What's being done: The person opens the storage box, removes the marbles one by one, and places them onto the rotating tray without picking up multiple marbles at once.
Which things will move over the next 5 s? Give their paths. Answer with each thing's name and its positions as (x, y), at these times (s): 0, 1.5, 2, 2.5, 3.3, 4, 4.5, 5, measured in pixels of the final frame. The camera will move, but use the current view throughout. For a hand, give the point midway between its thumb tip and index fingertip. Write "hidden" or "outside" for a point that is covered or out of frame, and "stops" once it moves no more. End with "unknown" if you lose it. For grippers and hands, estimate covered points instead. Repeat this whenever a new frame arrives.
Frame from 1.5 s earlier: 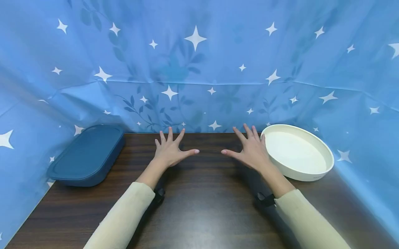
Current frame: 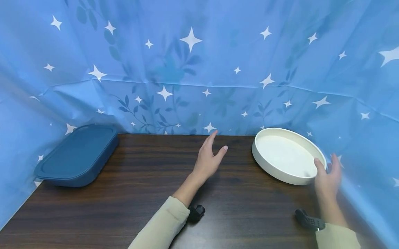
round white rotating tray: (289, 156) (280, 158) (269, 159) (253, 160) (233, 158) (209, 154) (202, 153) (203, 153)
left hand: (224, 137) (242, 145) (236, 141) (225, 143) (205, 144) (183, 142) (176, 143) (174, 143)
right hand: (331, 157) (318, 166) (306, 163) (288, 156) (267, 147) (243, 141) (234, 139) (235, 139)

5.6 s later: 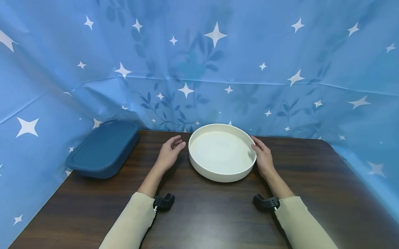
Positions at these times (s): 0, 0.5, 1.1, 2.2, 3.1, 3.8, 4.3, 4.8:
round white rotating tray: (222, 153) (222, 153) (222, 153) (222, 153) (227, 154) (251, 154) (267, 154) (284, 155)
dark blue storage box: (105, 154) (105, 154) (105, 154) (108, 153) (130, 149) (149, 149) (169, 153) (187, 156)
dark blue box lid: (103, 145) (103, 145) (103, 145) (106, 145) (130, 140) (149, 141) (169, 144) (187, 148)
left hand: (185, 139) (161, 134) (105, 131) (80, 147) (105, 145) (132, 144) (153, 147) (171, 150)

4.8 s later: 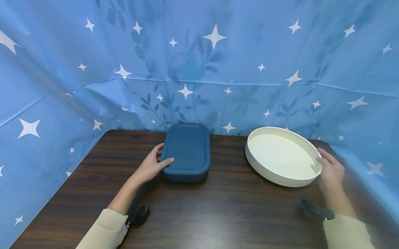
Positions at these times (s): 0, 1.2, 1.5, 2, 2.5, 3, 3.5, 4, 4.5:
dark blue storage box: (186, 156) (213, 156) stops
dark blue box lid: (186, 149) (212, 148) (214, 148) (214, 148) (213, 148) (211, 143) (201, 134) (183, 139) (172, 143)
left hand: (170, 150) (196, 149) (206, 153) (216, 165) (216, 164) (209, 157) (189, 151) (175, 155) (171, 158)
right hand: (321, 153) (236, 152) (236, 154) (232, 159) stops

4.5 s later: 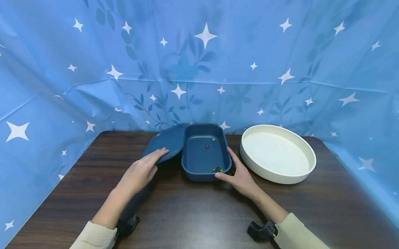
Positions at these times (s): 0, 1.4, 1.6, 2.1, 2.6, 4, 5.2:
dark blue box lid: (165, 144) (160, 154) stops
left hand: (164, 159) (164, 175) (168, 164) (188, 150) (186, 149) (183, 147) (183, 148)

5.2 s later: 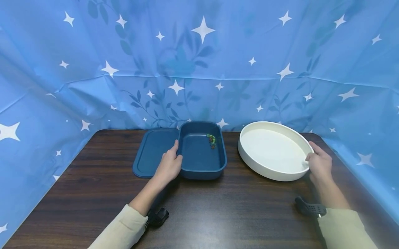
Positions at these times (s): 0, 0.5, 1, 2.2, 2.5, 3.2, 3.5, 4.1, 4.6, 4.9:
amber glass marble: hidden hidden hidden hidden hidden hidden (221, 138) (246, 123) (274, 136) (270, 146)
left hand: (181, 146) (181, 147) (182, 148) (213, 125) (212, 128) (216, 141) (216, 142) (237, 129) (263, 143) (260, 151)

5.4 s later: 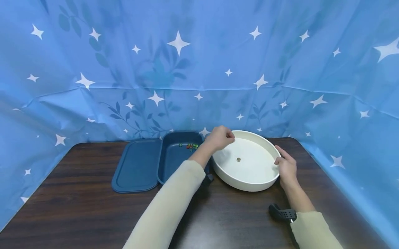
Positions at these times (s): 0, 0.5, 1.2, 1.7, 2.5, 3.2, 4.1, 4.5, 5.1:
pale green glass marble: hidden hidden (197, 151) (207, 134) (240, 157) (252, 163) stops
small glass marble: hidden hidden hidden hidden hidden hidden (190, 147) (192, 139) (237, 144)
left hand: (237, 141) (205, 132) (201, 153) (211, 136) (243, 159) (225, 134) (194, 148) (197, 139) (241, 145)

